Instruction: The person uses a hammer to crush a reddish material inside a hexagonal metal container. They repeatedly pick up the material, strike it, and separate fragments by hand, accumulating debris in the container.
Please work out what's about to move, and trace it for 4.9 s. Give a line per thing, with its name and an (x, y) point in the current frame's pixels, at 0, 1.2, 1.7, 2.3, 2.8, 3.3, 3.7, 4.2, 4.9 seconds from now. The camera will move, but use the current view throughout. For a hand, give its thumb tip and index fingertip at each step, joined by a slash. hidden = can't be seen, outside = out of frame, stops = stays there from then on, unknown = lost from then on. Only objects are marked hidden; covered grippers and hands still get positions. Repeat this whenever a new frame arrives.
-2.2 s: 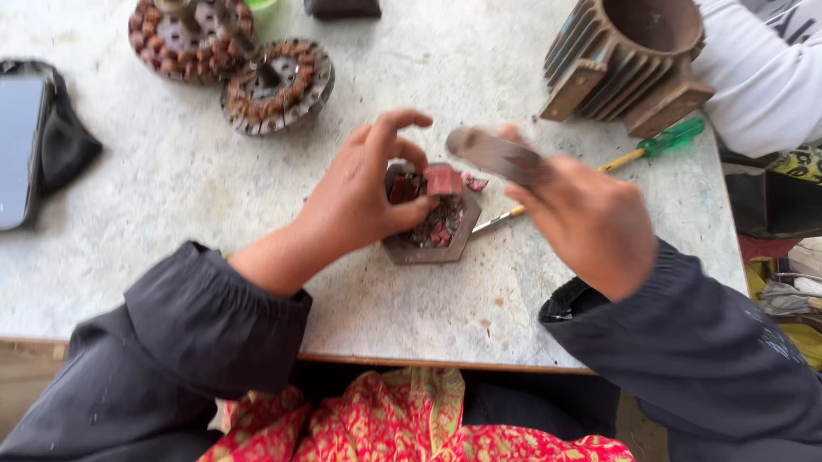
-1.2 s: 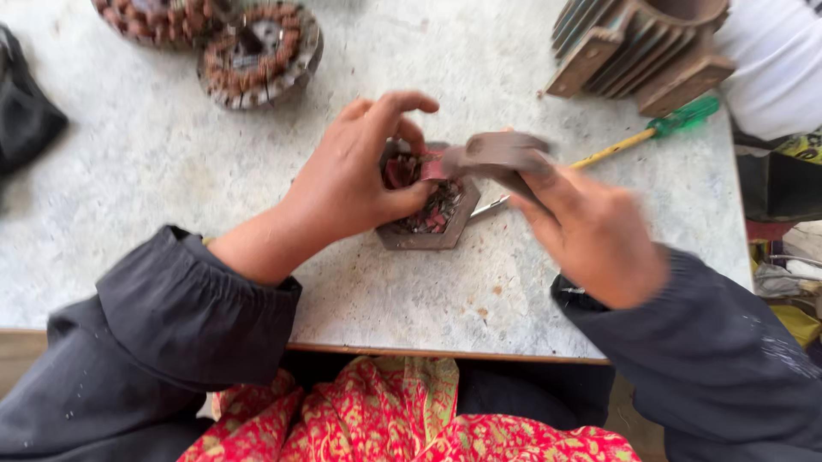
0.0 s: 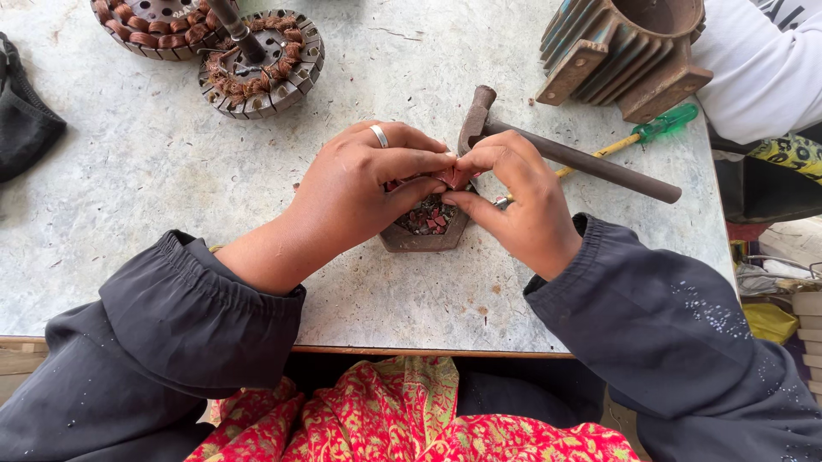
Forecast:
small copper coil with reddish casing: (450, 178) (448, 184) (449, 183) (452, 175) (454, 166) (441, 156) (419, 121) (404, 112) (434, 158)
bunch of red casing fragments: hidden hidden hidden hidden hidden (413, 196) (405, 190) (439, 190) (482, 193)
left hand: (440, 186)/(449, 163) (441, 210)/(451, 159) (445, 210)/(451, 160) (453, 207)/(459, 150) (460, 200)/(454, 145) (439, 176)/(443, 135) (416, 136)/(416, 92) (397, 118)/(400, 74) (434, 180)/(437, 124)
right hand: (449, 196)/(461, 166) (463, 197)/(462, 168) (461, 194)/(464, 172) (473, 187)/(469, 164) (476, 175)/(493, 166) (490, 177)/(495, 154) (436, 227)/(423, 191) (432, 213)/(442, 181) (493, 194)/(484, 172)

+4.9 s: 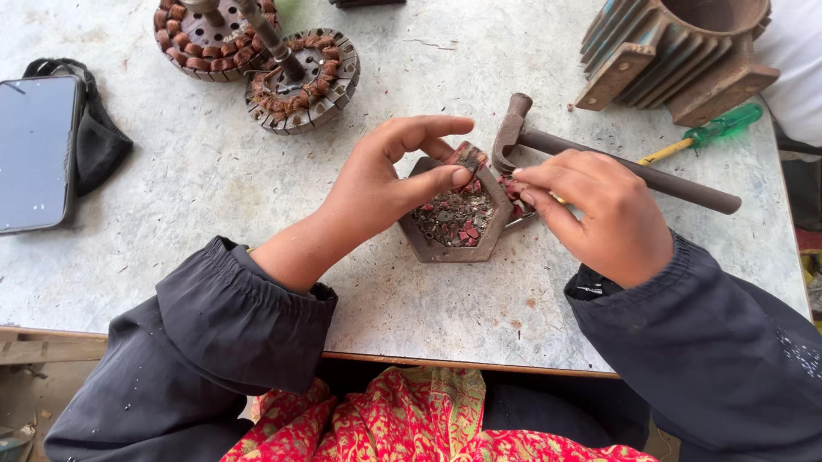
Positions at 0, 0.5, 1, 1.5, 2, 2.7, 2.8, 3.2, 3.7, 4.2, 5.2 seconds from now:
rusty claw hammer: (597, 158) (597, 158) (597, 158) (597, 158) (597, 158) (622, 123) (597, 138) (533, 160) (710, 108) (511, 168) (601, 191)
small copper coil with reddish casing: (466, 160) (490, 169) (537, 172) (530, 174) (510, 161) (457, 178) (457, 172) (451, 181) (448, 185) (455, 191) (449, 197)
bunch of red casing fragments: (515, 195) (530, 188) stops
left hand: (466, 182)/(469, 127) (464, 164)/(476, 134) (487, 216)/(506, 149) (481, 205)/(500, 154) (470, 157)/(476, 145) (455, 204)/(466, 153) (455, 203)/(468, 150) (462, 211)/(474, 121) (459, 213)/(473, 102) (458, 216)/(468, 84) (453, 186)/(472, 167)
right hand: (527, 196)/(517, 174) (498, 216)/(512, 164) (499, 209)/(534, 167) (501, 212)/(527, 173) (556, 162)/(566, 121) (592, 145)/(599, 107) (588, 163)/(592, 127) (537, 181)/(550, 152) (573, 180)/(579, 157) (526, 191)/(523, 145) (575, 213)/(583, 164)

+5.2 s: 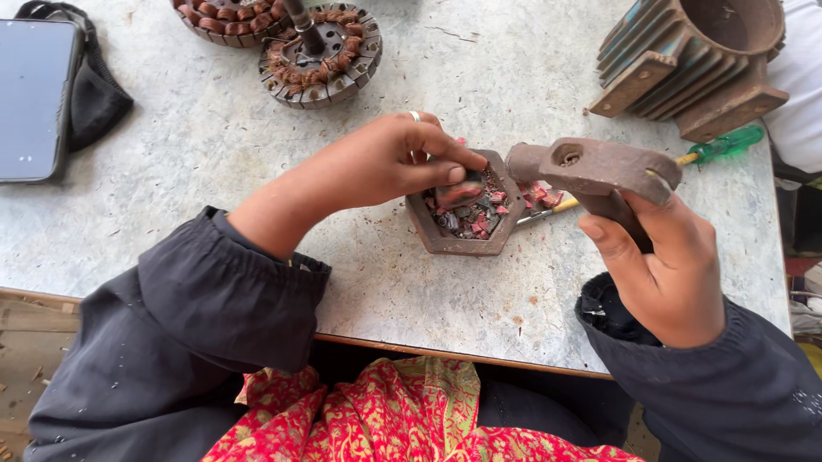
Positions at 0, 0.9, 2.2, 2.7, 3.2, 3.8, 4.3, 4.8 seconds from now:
rusty claw hammer: (610, 199) (577, 199) (521, 216) (631, 166) (624, 175) (587, 189) (631, 190) (563, 190)
small copper coil with reddish casing: (459, 190) (459, 187) (459, 187) (473, 170) (486, 158) (480, 177) (467, 175) (459, 181)
left hand: (460, 181)/(481, 164) (468, 155)/(470, 145) (462, 160)/(464, 154) (469, 195)/(479, 164) (468, 169)/(491, 108) (466, 177)/(488, 155) (457, 200)/(478, 164) (446, 196)/(471, 154)
right hand: (582, 218)/(596, 169) (572, 222)/(580, 188) (508, 247)/(493, 197) (597, 196)/(613, 146) (594, 201)/(609, 154) (576, 223)/(587, 178) (582, 225)/(582, 185) (571, 217)/(582, 177)

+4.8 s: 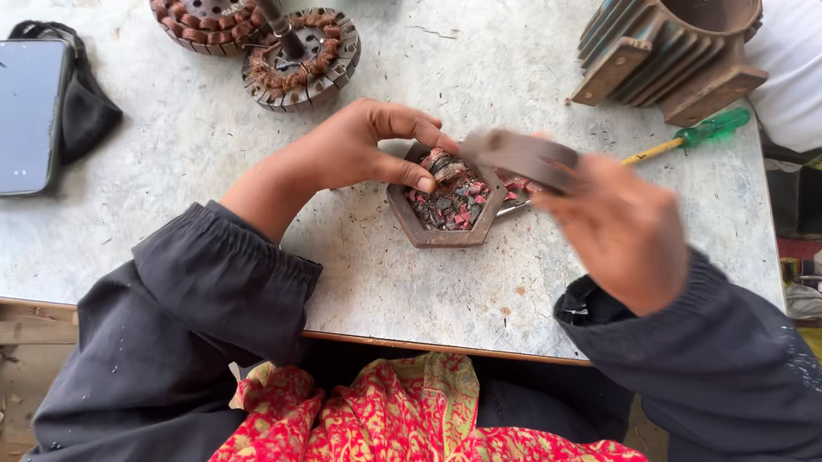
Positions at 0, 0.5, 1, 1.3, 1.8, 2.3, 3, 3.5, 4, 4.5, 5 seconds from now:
rusty claw hammer: (546, 173) (726, 164) (542, 171) (532, 190) (598, 147) (554, 174) (591, 157) (688, 146) (598, 155) (610, 194) (517, 185)
small copper coil with reddish casing: (446, 169) (451, 164) (449, 165) (448, 170) (462, 183) (459, 184) (469, 169) (471, 174) (457, 174) (460, 169) (446, 168)
left hand: (434, 187)/(458, 144) (433, 189)/(461, 152) (439, 183)/(466, 141) (435, 184)/(461, 146) (432, 186)/(485, 158) (457, 156)/(479, 138) (454, 191)/(463, 154) (445, 197)/(452, 162) (441, 188)/(467, 154) (443, 195)/(470, 156) (439, 194)/(465, 136)
right hand: (558, 203)/(567, 162) (548, 203)/(559, 183) (538, 195)/(547, 165) (536, 216)/(533, 164) (583, 170)/(597, 124) (547, 204)/(555, 163) (576, 176)/(589, 150) (558, 209)/(558, 168) (589, 188)/(603, 137) (581, 207)/(587, 163) (542, 230)/(543, 192)

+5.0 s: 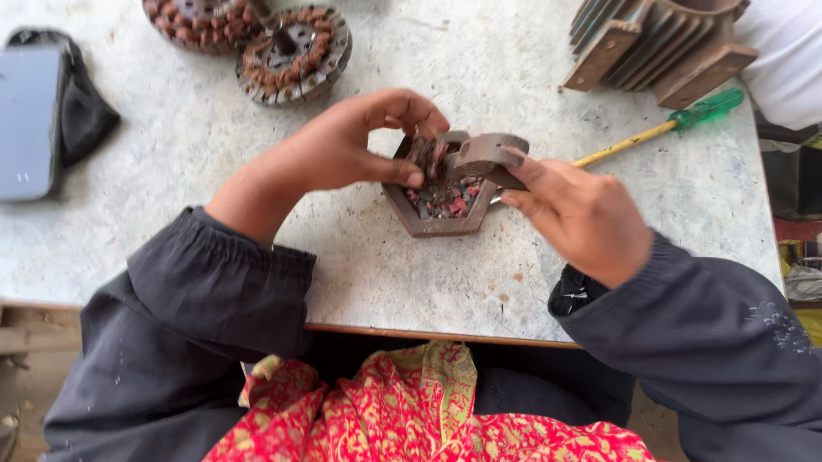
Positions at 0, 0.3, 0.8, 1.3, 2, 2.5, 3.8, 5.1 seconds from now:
rusty claw hammer: (503, 171) (624, 121) (536, 139) (570, 105) (618, 129) stops
small copper coil with reddish casing: (430, 158) (437, 163) (434, 158) (444, 160) (459, 146) (455, 155) (463, 153) (461, 142)
left hand: (425, 184)/(447, 124) (417, 191)/(448, 123) (422, 185)/(455, 109) (429, 196)/(451, 140) (441, 172)/(467, 119) (454, 192)/(462, 135) (449, 181)/(472, 132) (454, 162)/(465, 125)
right hand: (530, 215)/(530, 176) (631, 165)/(611, 177) (532, 168)/(535, 122) (561, 144)/(571, 95) (510, 179)/(525, 162) (475, 179)/(492, 158) (492, 152)/(488, 134) (483, 180)/(497, 149)

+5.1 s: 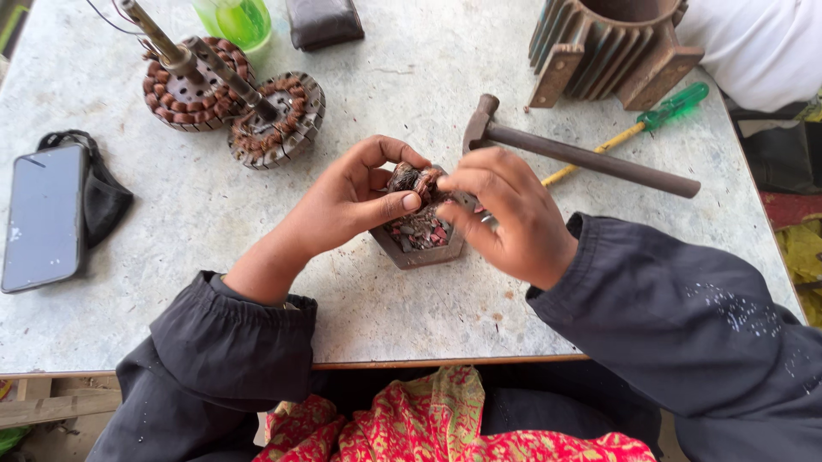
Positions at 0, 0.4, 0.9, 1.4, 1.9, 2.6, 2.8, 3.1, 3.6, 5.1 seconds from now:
rusty claw hammer: (561, 151) (561, 151) (561, 151) (561, 151) (561, 151) (561, 151) (561, 151) (546, 139) (508, 103) (533, 138)
small copper coil with reddish casing: (416, 182) (425, 184) (426, 194) (436, 193) (449, 199) (423, 185) (406, 171) (404, 189) (409, 203) (424, 208)
left hand: (413, 201)/(421, 165) (419, 212)/(419, 164) (426, 224)/(428, 182) (449, 222)/(432, 168) (448, 238)/(453, 166) (434, 220)/(421, 153) (419, 195)/(421, 152) (422, 206)/(423, 159) (418, 219)/(423, 180) (401, 229)/(405, 194)
right hand: (442, 213)/(446, 184) (442, 205)/(450, 174) (447, 209)/(456, 187) (438, 224)/(434, 154) (439, 223)/(439, 162) (436, 218)/(434, 170) (462, 188)/(462, 143) (485, 157)/(484, 119) (512, 119)/(499, 71) (525, 174)/(544, 175)

